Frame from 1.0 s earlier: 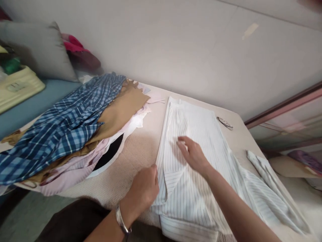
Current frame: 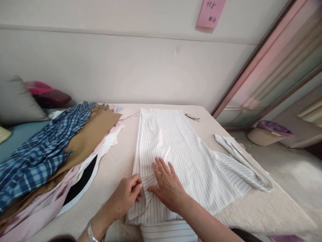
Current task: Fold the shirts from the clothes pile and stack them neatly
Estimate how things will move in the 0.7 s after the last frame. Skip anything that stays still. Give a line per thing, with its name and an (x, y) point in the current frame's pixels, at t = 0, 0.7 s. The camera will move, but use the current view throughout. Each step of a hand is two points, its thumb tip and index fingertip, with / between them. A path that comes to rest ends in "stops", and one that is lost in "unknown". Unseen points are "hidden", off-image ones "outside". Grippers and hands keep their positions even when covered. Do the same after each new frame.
left hand: (143, 183)/(141, 190) (144, 178)/(146, 180)
right hand: (148, 190)/(151, 166) (238, 190)/(245, 193)

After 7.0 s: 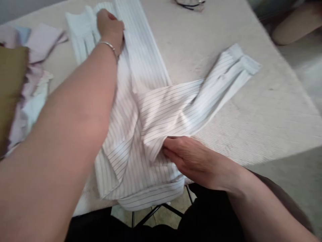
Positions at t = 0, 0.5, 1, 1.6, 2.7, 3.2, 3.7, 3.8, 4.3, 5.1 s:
white pinstriped shirt: (138, 108) (138, 108) (132, 106) (124, 102) (124, 121) (128, 116) (136, 107) stops
right hand: (168, 150)/(174, 161) (161, 152)/(168, 159) (169, 152)/(163, 142) (163, 146)/(155, 142) (167, 154)/(161, 151) (153, 168)/(147, 146) (167, 141)/(162, 134) (166, 140)/(163, 131) (163, 141)/(160, 132) (171, 145)/(162, 141)

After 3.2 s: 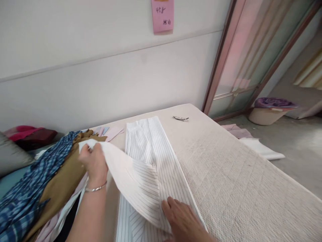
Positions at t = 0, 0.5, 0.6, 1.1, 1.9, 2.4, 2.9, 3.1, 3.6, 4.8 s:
white pinstriped shirt: (150, 178) (156, 172) (155, 171) (154, 170) (155, 170) (155, 171) (155, 169) (153, 170) (153, 173) (154, 185)
right hand: (168, 241)/(163, 210) (178, 206)/(175, 199) (178, 205)/(175, 196) (176, 206)/(173, 198) (184, 214)/(175, 208) (177, 216)/(176, 209) (188, 223)/(182, 221) (185, 219)/(187, 223) (182, 218)/(173, 203) (181, 211)/(176, 208)

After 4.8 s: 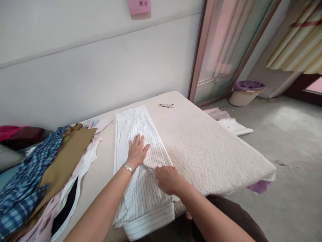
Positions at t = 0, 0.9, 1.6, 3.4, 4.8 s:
white pinstriped shirt: (141, 161) (138, 162) (138, 164) (139, 144) (137, 152)
left hand: (149, 147)/(144, 138) (102, 237)/(108, 212) outside/(121, 233) (128, 123)/(128, 124) (120, 128)/(121, 128)
right hand: (162, 176)/(159, 175) (179, 192)/(180, 197) (182, 207)/(174, 192) (125, 114)/(129, 111) (148, 119)/(153, 122)

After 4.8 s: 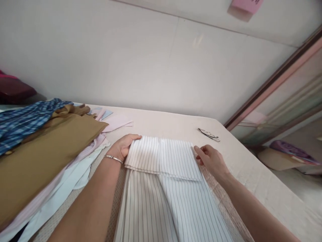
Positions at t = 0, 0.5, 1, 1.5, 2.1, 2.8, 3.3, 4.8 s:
white pinstriped shirt: (166, 205) (169, 205) (167, 201) (167, 202) (168, 206) (165, 209) (168, 225) outside
left hand: (144, 138)/(145, 139) (147, 140)/(147, 139) (147, 142)/(140, 140) (157, 144)/(157, 135) (162, 150)/(163, 138) (161, 149)/(163, 140) (160, 148)/(162, 139) unknown
right hand: (196, 146)/(201, 153) (189, 142)/(192, 141) (189, 141)/(191, 138) (165, 153)/(165, 140) (168, 159)/(167, 142) (183, 157)/(183, 143) outside/(240, 209) unknown

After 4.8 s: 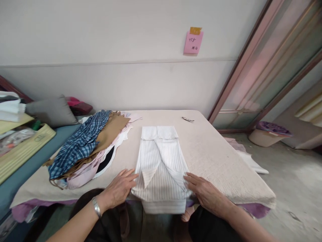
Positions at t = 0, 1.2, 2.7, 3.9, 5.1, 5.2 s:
white pinstriped shirt: (161, 165) (159, 156) (160, 157) (158, 161) (159, 163) (159, 164)
left hand: (128, 186)/(135, 190) (142, 141)/(141, 145) (143, 139)/(143, 139) (143, 172)/(151, 169) (142, 149)/(139, 150) (142, 148)/(140, 150)
right hand: (197, 192)/(184, 189) (175, 142)/(175, 144) (179, 142)/(179, 145) (187, 175)/(182, 172) (176, 152)/(178, 154) (177, 151)/(179, 152)

